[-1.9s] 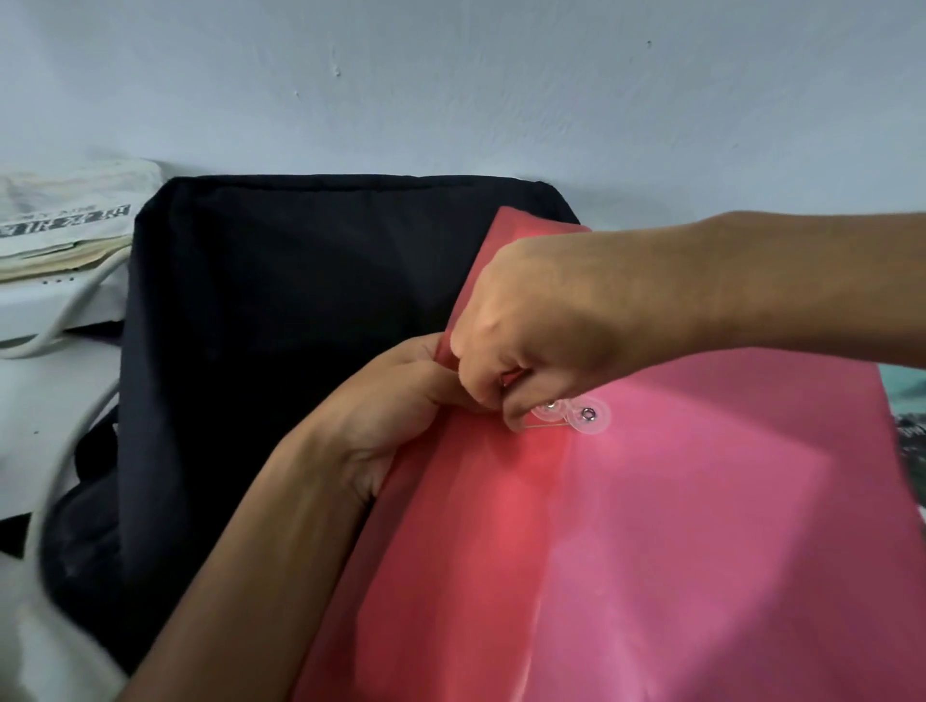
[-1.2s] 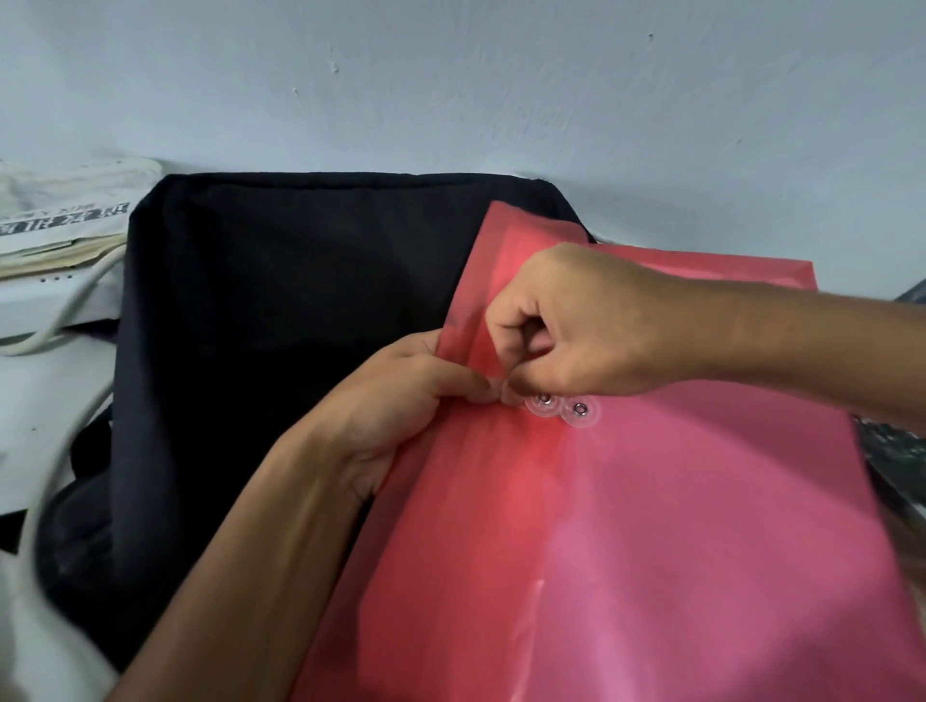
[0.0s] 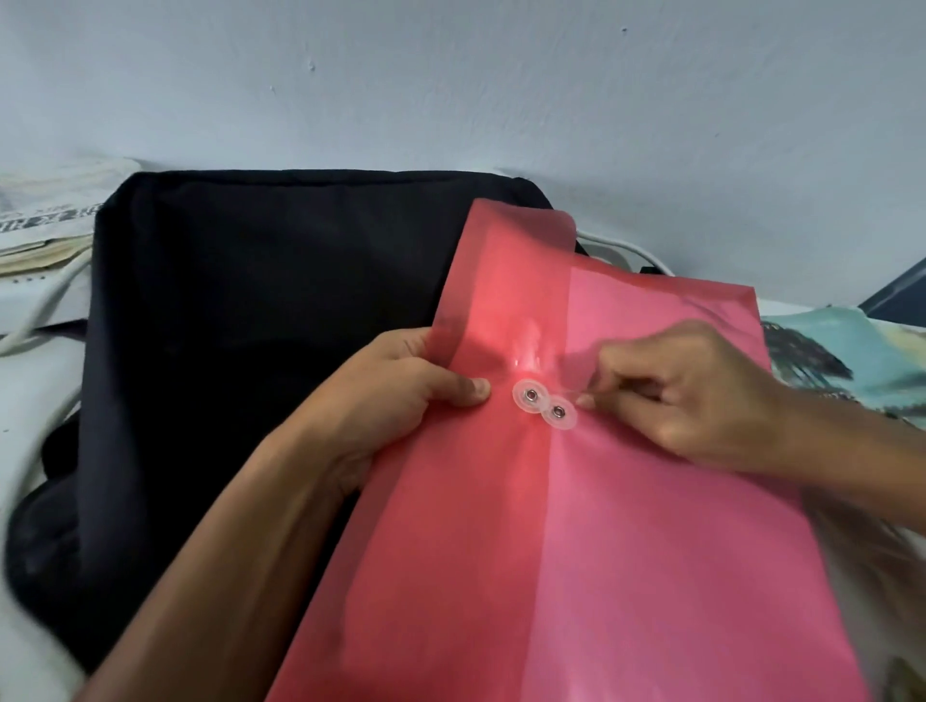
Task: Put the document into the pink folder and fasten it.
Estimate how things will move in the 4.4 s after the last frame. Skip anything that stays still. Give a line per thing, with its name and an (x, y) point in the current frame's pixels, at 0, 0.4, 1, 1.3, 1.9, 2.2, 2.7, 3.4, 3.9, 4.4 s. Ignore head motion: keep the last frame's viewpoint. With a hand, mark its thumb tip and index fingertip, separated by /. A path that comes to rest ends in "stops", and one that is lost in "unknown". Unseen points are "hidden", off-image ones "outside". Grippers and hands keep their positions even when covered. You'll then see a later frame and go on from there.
pink plastic folder: (579, 485) (580, 491) (580, 495) (579, 495) (597, 512) (592, 497) (575, 500) (576, 506) (599, 526) (589, 564)
left hand: (490, 398)/(519, 378) (490, 398)/(518, 370) (492, 404)/(521, 380) (492, 406)/(522, 379) (487, 422)/(506, 401) (468, 416)/(489, 402) (503, 404)/(502, 395) (487, 396)/(499, 385) (515, 372)/(529, 389) (639, 263)/(616, 238)
right hand: (583, 388)/(604, 405) (635, 425)/(614, 427) (620, 393)/(633, 411) (635, 471)/(615, 472) (546, 412)/(551, 427) (503, 413)/(490, 438) (535, 380)/(524, 399) (601, 441)/(618, 462) (744, 434)/(699, 418) outside/(810, 347)

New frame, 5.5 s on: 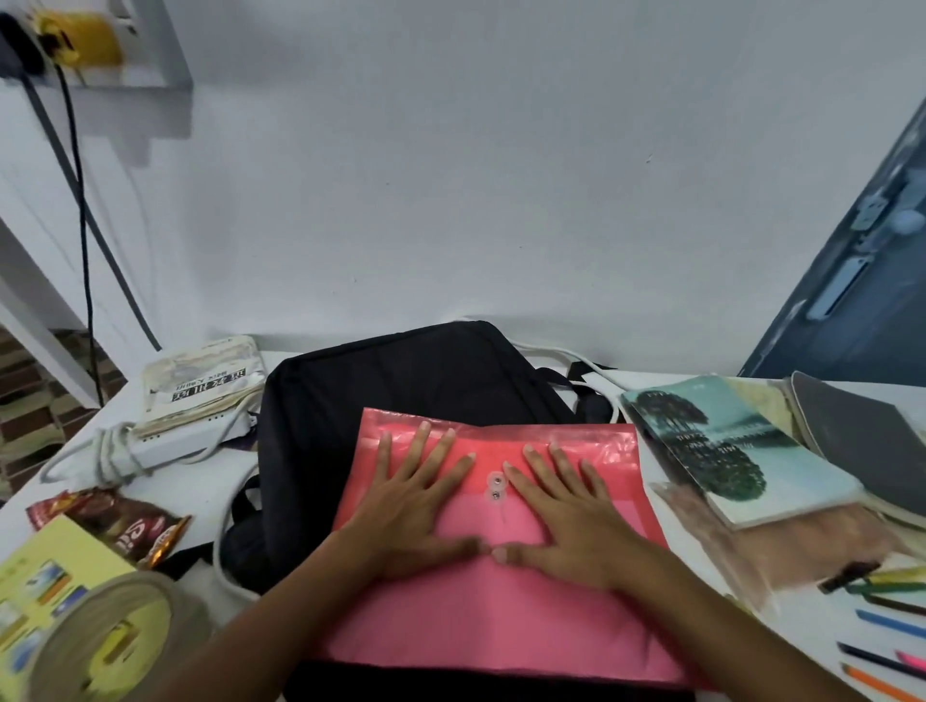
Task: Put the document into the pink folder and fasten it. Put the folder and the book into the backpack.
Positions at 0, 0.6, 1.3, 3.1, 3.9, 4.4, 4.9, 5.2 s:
pink plastic folder: (499, 550) (581, 574) outside outside outside outside (646, 665) (509, 560)
black backpack: (391, 398) (391, 398) (391, 398) (442, 667) (408, 534) (425, 582) (411, 646) outside
left hand: (485, 541)/(471, 444) (489, 510)/(471, 425) (522, 605)/(521, 560) (448, 328)/(464, 323) (441, 548)/(435, 495) (442, 460)/(444, 422) (420, 420)/(431, 383) (442, 420)/(454, 380)
right hand: (496, 553)/(503, 456) (611, 495)/(601, 484) (763, 624)/(725, 570) outside outside outside (709, 625)/(729, 603) (515, 551)/(549, 487)

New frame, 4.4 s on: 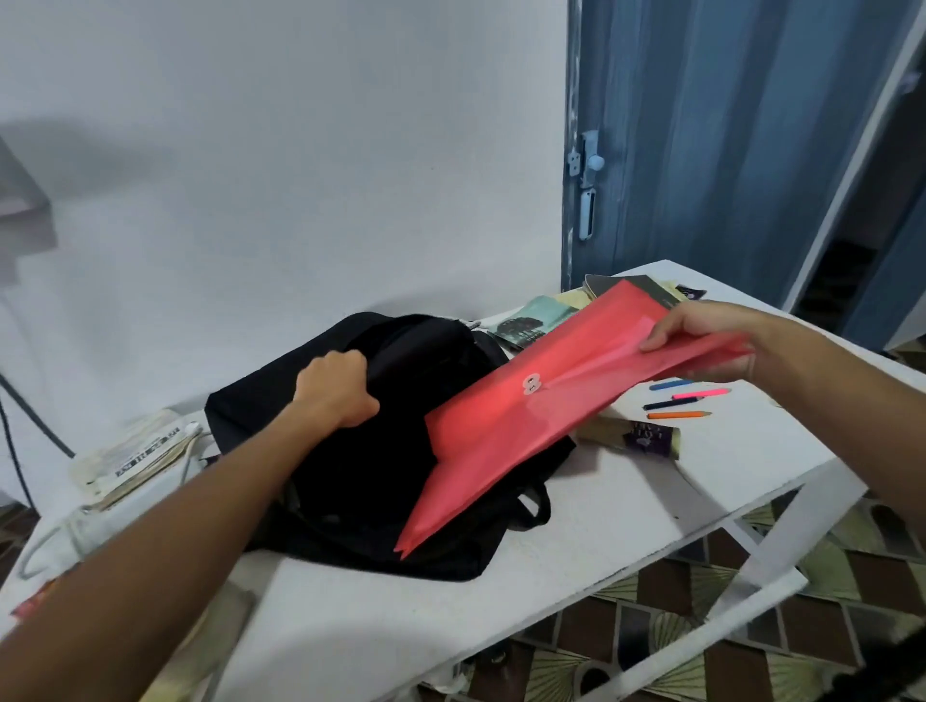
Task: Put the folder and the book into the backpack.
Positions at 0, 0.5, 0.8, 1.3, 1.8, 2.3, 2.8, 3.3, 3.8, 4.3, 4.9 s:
pink plastic folder: (557, 402) (484, 379) (424, 400) (413, 436) (441, 461) stops
black backpack: (376, 449) (396, 455) (435, 444) (399, 448) (385, 452) (367, 453) (373, 463) (384, 461) (414, 454) (409, 440) (415, 450)
teal book with trees on the cover: (532, 321) (532, 321) (532, 321) (532, 321) (532, 321) (532, 321) (554, 331) (511, 270) (493, 374) (396, 383) (401, 407)
left hand: (365, 399)/(356, 377) (336, 369)/(335, 346) (349, 356)/(348, 332) (383, 397)/(352, 361) (399, 413)/(396, 373) (484, 480)/(471, 465) (479, 480)/(478, 457) (460, 442)/(457, 434) (356, 332)/(360, 328) (336, 270)/(356, 257) (349, 308)/(377, 284)
right hand: (653, 353)/(642, 348) (530, 388)/(529, 368) (430, 422)/(437, 380) (405, 450)/(422, 461) (469, 380)/(449, 317) (521, 415)/(508, 410) (584, 336)/(593, 332) (552, 272)/(556, 250) (536, 301)/(506, 322) (425, 361)/(414, 350) (429, 358)/(418, 345)

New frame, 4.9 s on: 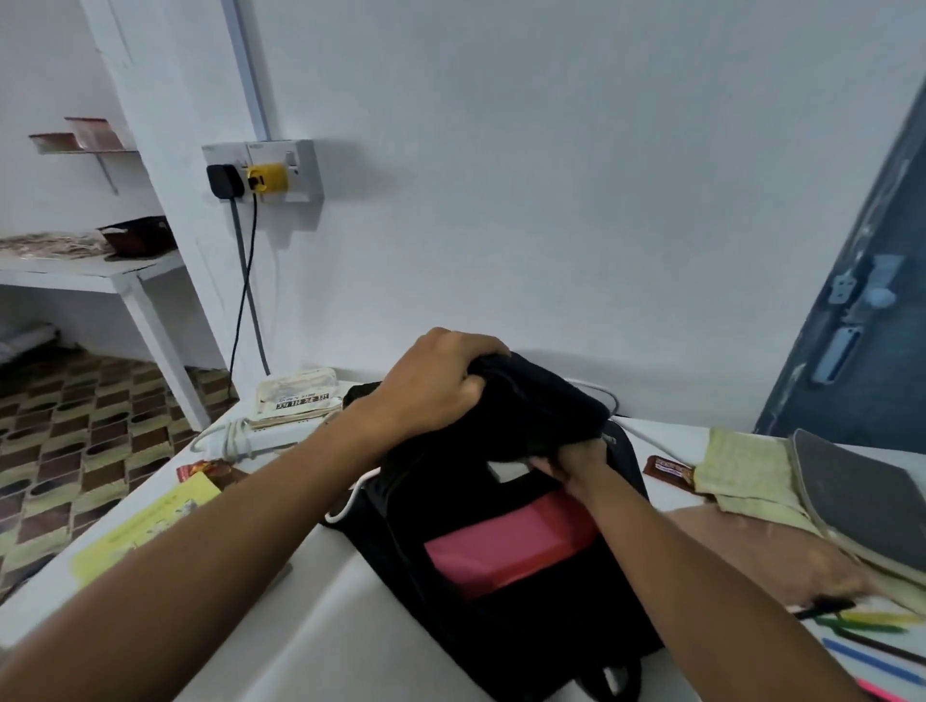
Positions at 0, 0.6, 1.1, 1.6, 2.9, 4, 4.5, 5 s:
black backpack: (499, 521) (502, 512) (512, 517) (524, 516) (527, 523) (510, 527) (497, 503) (527, 499)
dark gray notebook: (864, 504) (890, 508) (888, 513) (840, 398) (534, 466) (504, 469) hidden hidden
left hand: (468, 377)/(510, 362) (541, 451)/(554, 444) (544, 471)/(564, 473) (538, 455)/(551, 455) (515, 348)/(550, 336) (511, 382)/(539, 373) (573, 513)/(585, 516) (590, 579)/(590, 568)
right hand: (551, 442)/(548, 422) (826, 520)/(812, 501) (888, 559)/(861, 535) outside (573, 471)/(572, 450) (538, 472)/(528, 465) (725, 552)/(706, 552) outside

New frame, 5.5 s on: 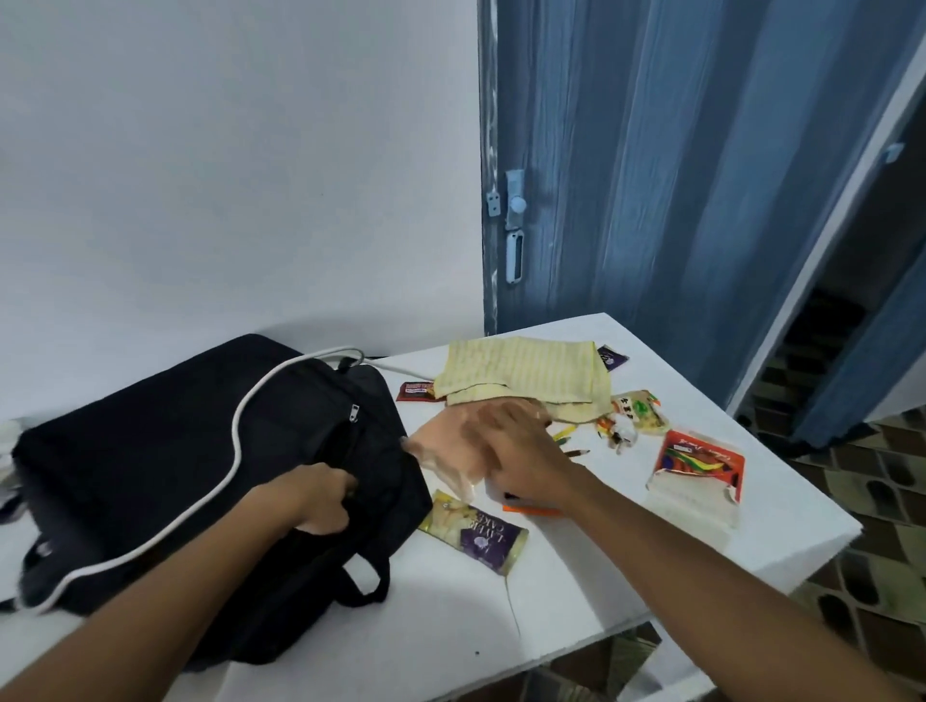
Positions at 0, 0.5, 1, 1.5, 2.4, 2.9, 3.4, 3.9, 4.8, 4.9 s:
black backpack: (224, 485) (237, 484) (271, 482) (252, 489) (245, 489) (252, 486) (245, 500) (240, 493) stops
left hand: (335, 506)/(358, 494) (345, 524)/(339, 511) (81, 583)/(72, 581) outside outside outside outside outside/(5, 603) outside outside
right hand: (493, 468)/(467, 425) (421, 435)/(399, 423) (312, 531)/(270, 538) (297, 506)/(276, 533) (292, 507)/(283, 530) (294, 507)/(284, 531) (295, 513)/(286, 533) (292, 519)/(261, 546) (274, 524)/(261, 528) (270, 526)/(255, 526)

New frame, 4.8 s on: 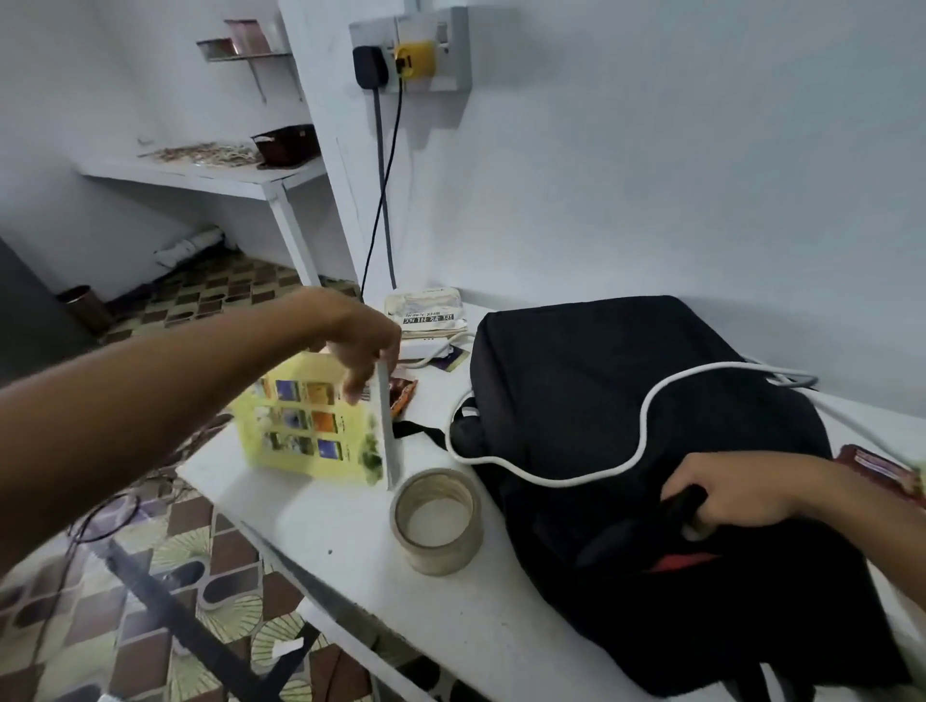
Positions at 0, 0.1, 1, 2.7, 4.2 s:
black backpack: (666, 478) (670, 485) (726, 509) (824, 559) (782, 536)
yellow book: (311, 417) (307, 421) (740, 469) hidden hidden
left hand: (351, 407)/(382, 388) (336, 384)/(360, 367) (611, 537)/(592, 479) (738, 391)/(771, 399) (689, 477)/(638, 460)
right hand: (692, 540)/(687, 540) (691, 541)/(686, 536) (714, 302)/(709, 301) (784, 335)/(772, 348) (714, 362)/(710, 375)

